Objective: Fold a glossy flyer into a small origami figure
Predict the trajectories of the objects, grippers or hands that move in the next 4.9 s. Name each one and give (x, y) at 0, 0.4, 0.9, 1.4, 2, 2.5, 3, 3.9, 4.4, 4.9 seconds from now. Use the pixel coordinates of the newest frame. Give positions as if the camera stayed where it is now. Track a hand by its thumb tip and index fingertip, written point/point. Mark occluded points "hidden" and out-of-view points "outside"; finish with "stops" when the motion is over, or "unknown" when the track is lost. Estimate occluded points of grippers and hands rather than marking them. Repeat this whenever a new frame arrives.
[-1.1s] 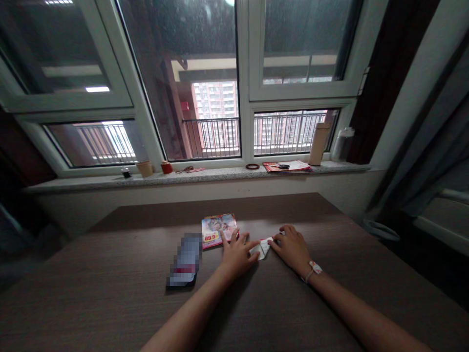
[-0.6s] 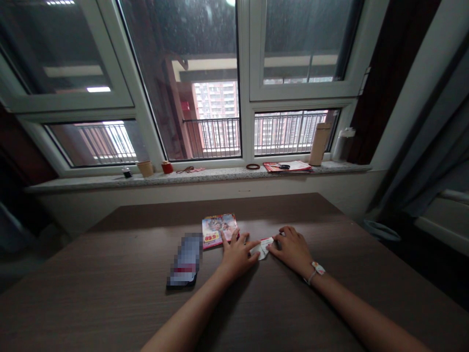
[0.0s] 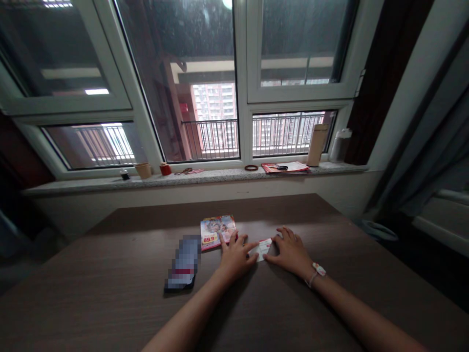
right hand: (265, 256)/(272, 241) (264, 246)/(272, 241) (264, 255)/(270, 241) (266, 255)/(269, 239) (269, 252)/(264, 252) (271, 242)/(268, 240) (273, 239)/(270, 235) (269, 245)/(274, 242) (267, 252)/(268, 242) (265, 257)/(268, 247)

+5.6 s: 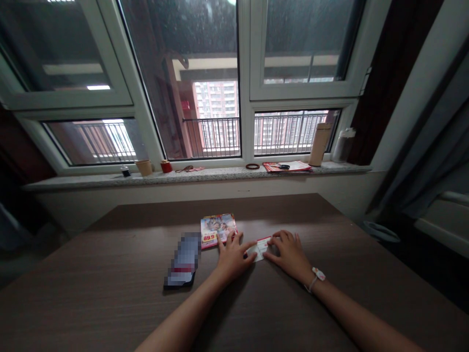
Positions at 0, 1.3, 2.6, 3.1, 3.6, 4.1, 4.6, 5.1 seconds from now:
right hand: (266, 253)/(269, 245) (270, 244)/(270, 246) (270, 241)/(271, 242) (265, 249)/(271, 243) (264, 256)/(270, 243) (271, 248)/(268, 247) (272, 242)/(271, 243) (275, 239)/(271, 236)

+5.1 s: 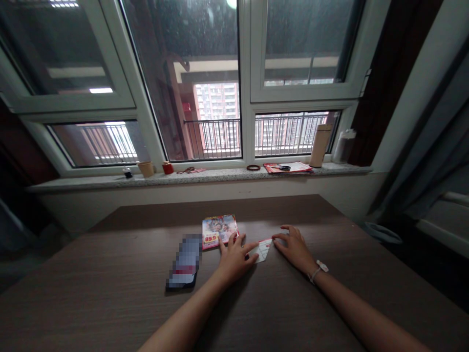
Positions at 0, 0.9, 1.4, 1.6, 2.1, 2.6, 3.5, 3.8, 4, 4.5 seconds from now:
right hand: (276, 240)/(273, 237) (267, 256)/(269, 245) (266, 251)/(269, 247) (269, 246)/(270, 246) (266, 257)/(269, 246) (270, 249)/(267, 246) (275, 241)/(272, 236) (272, 247)/(267, 238) (270, 251)/(263, 246) (270, 253)/(265, 246)

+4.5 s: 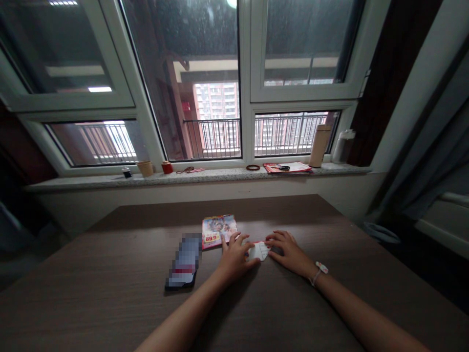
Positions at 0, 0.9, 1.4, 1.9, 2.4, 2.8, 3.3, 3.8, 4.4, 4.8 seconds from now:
folded glossy flyer: (259, 251) (262, 243) (260, 246) (262, 245) (261, 248) (259, 244) stops
left hand: (258, 263)/(256, 248) (247, 246)/(249, 230) (251, 253)/(253, 247) (258, 261)/(261, 250) (253, 254)/(257, 245) (259, 260)/(263, 249) (260, 261)/(263, 247) (261, 258)/(261, 245) (251, 246)/(248, 236) (251, 246)/(248, 236)
right hand: (269, 253)/(264, 246) (274, 240)/(271, 241) (272, 247)/(266, 245) (270, 250)/(264, 242) (272, 250)/(264, 247) (270, 254)/(263, 251) (273, 250)/(263, 247) (270, 254)/(265, 252) stops

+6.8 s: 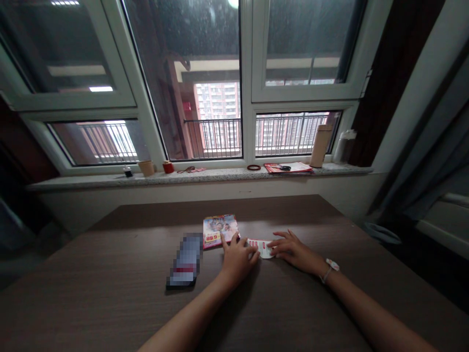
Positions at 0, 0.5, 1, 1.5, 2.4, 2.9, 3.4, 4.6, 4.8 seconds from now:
right hand: (276, 255)/(270, 256) (268, 247)/(266, 244) (272, 247)/(263, 239) (272, 247)/(264, 239) (274, 249)/(269, 249) (273, 246)/(268, 248) (271, 243)/(269, 243) (269, 248)/(265, 247) (269, 248)/(264, 246)

